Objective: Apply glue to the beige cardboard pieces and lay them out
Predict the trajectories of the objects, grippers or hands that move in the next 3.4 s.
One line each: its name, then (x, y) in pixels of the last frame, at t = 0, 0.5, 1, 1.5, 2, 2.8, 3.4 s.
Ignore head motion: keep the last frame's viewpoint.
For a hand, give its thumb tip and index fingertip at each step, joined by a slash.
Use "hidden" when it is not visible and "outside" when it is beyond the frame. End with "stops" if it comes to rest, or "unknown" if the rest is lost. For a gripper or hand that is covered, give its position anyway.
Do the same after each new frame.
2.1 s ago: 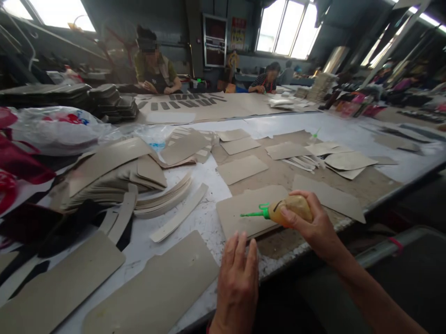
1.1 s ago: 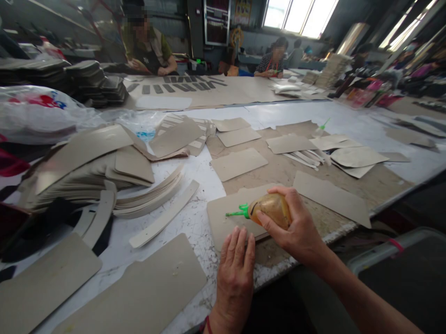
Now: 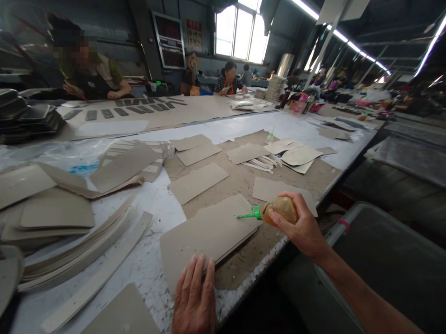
amber glue bottle with green nozzle: (279, 212) (272, 212) (287, 213) (234, 231) (233, 223) (279, 202) (282, 203)
left hand: (201, 287)/(212, 266) (198, 289)/(212, 264) (204, 280)/(216, 259) (222, 283)/(229, 261) (221, 285)/(228, 261) (217, 276)/(227, 257) (225, 264)/(225, 250)
right hand: (270, 210)/(277, 198) (265, 212)/(270, 198) (280, 211)/(285, 198) (227, 233)/(233, 212) (226, 223)/(232, 206) (272, 200)/(279, 188) (277, 200)/(285, 192)

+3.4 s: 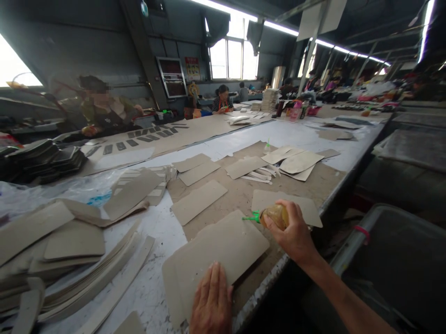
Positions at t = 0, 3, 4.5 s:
amber glue bottle with green nozzle: (274, 218) hidden (224, 254)

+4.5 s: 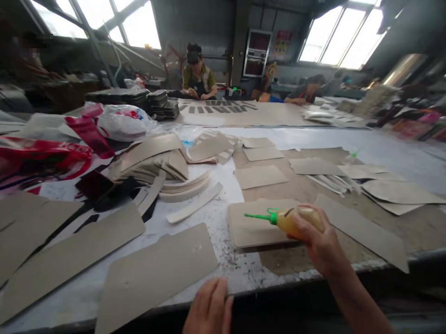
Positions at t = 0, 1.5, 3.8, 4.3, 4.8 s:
amber glue bottle with green nozzle: (298, 221) (282, 213) (346, 223) (344, 219) (348, 226)
left hand: (232, 288)/(234, 267) (247, 249)/(256, 238) unknown
right hand: (294, 215)/(299, 208) (276, 213)/(283, 200) (338, 219)/(349, 211) (334, 216)/(345, 206) (344, 222)/(354, 215)

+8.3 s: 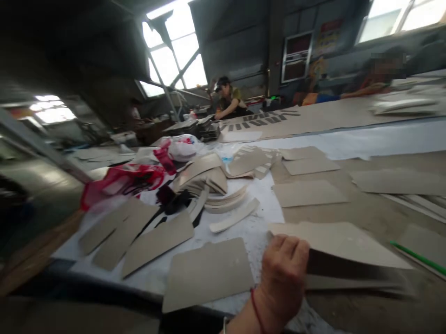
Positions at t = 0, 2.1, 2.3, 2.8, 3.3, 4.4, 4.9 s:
amber glue bottle with green nozzle: hidden (360, 259) (358, 265) (346, 269) (340, 262) outside outside
left hand: (297, 253)/(310, 249) (243, 263)/(249, 248) (302, 300)/(312, 287) (287, 291)/(308, 284) (286, 290)/(307, 284) unknown

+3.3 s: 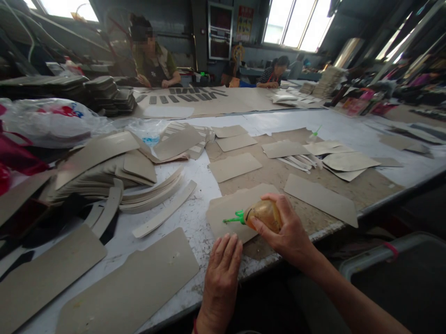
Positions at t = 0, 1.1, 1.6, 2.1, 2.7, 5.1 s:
amber glue bottle with green nozzle: (263, 217) (317, 209) (311, 209) (319, 213) (267, 209) (317, 205)
right hand: (255, 218)/(261, 201) (308, 206)/(319, 195) (302, 208)/(310, 195) (314, 211)/(320, 199) (260, 209)/(268, 194) (319, 194)/(315, 195)

